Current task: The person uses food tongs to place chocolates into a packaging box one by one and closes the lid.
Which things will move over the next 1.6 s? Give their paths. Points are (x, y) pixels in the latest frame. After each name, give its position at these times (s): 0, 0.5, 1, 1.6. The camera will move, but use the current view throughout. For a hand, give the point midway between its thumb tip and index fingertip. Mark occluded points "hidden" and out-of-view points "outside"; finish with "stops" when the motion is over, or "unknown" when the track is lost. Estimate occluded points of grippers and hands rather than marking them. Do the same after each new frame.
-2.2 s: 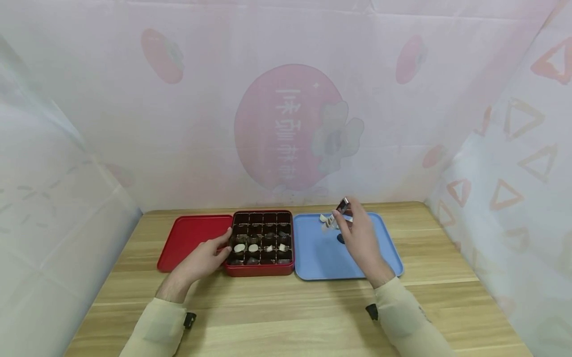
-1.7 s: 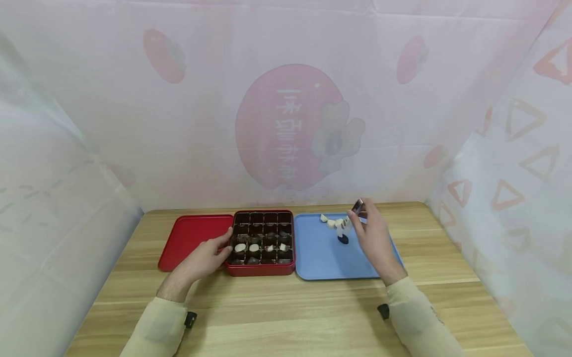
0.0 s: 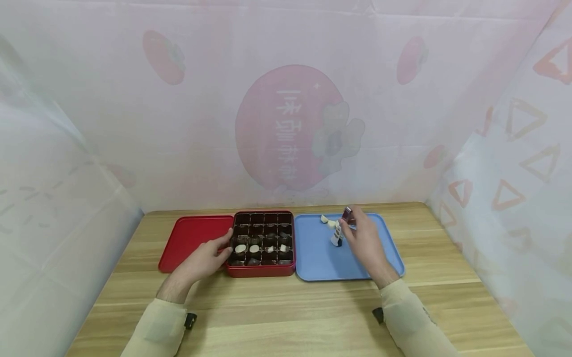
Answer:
small metal food tongs: (342, 225) (343, 226) (327, 218) hidden
oval dark chocolate: (340, 242) (339, 243) (322, 234) hidden
right hand: (334, 216) (334, 217) (318, 211) unknown

